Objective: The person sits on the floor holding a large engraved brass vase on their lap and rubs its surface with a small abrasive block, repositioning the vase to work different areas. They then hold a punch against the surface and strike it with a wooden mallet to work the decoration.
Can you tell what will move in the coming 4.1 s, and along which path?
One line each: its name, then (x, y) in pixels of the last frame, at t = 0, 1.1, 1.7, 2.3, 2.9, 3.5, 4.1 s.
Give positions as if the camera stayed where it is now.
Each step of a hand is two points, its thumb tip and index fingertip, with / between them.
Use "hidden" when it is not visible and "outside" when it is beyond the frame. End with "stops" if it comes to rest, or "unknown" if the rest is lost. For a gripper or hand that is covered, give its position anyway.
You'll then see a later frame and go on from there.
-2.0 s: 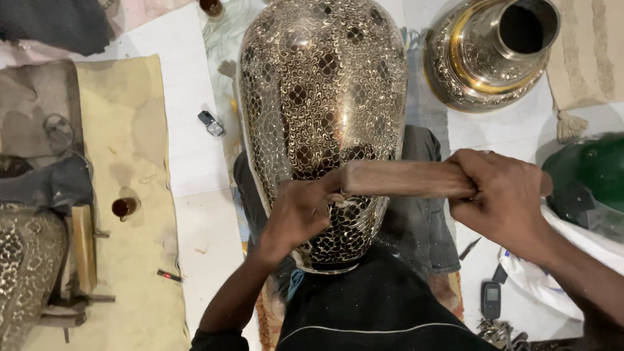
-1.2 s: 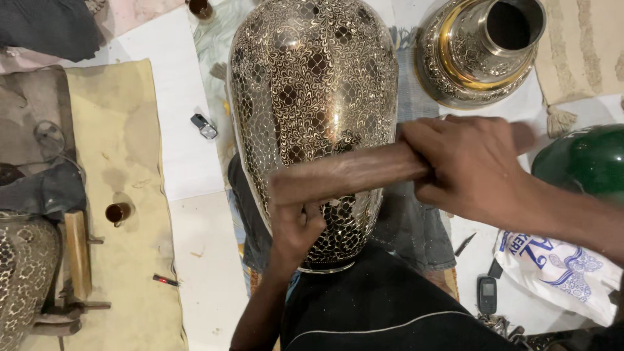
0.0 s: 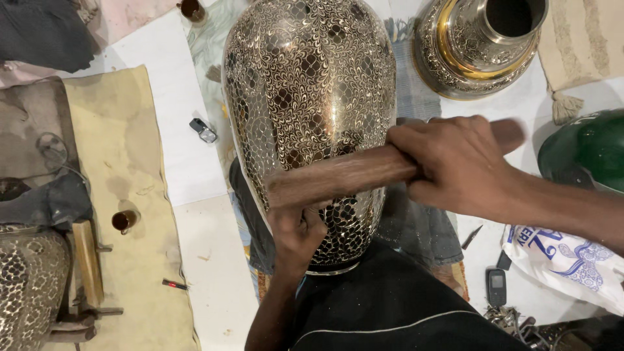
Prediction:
wooden mallet stick: (390, 165) (372, 141) (377, 90) (385, 127) (402, 97) (414, 115) (407, 137)
small metal punch: hidden (331, 169) (328, 160) (330, 159) (313, 143) (345, 150) (339, 160)
left hand: (311, 207)/(321, 194) (316, 187)/(325, 158) (320, 175)/(316, 142) (321, 163)/(324, 138) (324, 161)/(313, 131) (330, 158)/(347, 135) (320, 166)/(341, 145)
right hand: (422, 181)/(413, 159) (414, 159)/(403, 144) (392, 130)/(382, 102) (399, 148)/(388, 118) (391, 146)/(397, 136) (398, 152)/(402, 142) (420, 154)/(411, 140)

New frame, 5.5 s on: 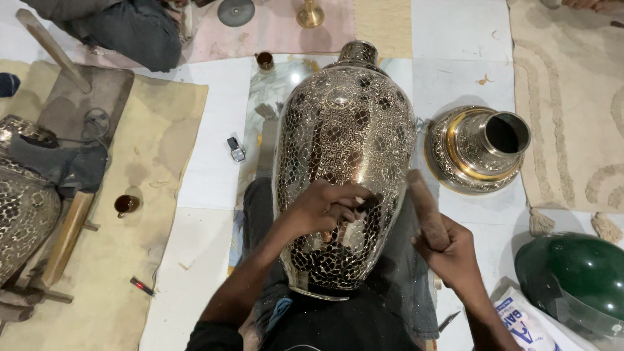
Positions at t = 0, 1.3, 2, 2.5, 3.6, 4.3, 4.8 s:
wooden mallet stick: (429, 214) (408, 190) (425, 178) (382, 192) (379, 184) (396, 168) (389, 175)
small metal punch: (363, 206) (356, 217) (359, 215) (351, 210) stops
left hand: (346, 211)/(377, 196) (330, 235)/(356, 205) (330, 225)/(356, 206) (325, 226)/(353, 196) (327, 236)/(345, 198) (324, 225)/(346, 197) (322, 230)/(343, 199)
right hand: (415, 239)/(422, 235) (414, 226)/(408, 207) (418, 230)/(403, 203) (388, 220)/(390, 202) (406, 216)/(397, 197) (402, 207)/(397, 188) (398, 210)/(400, 195)

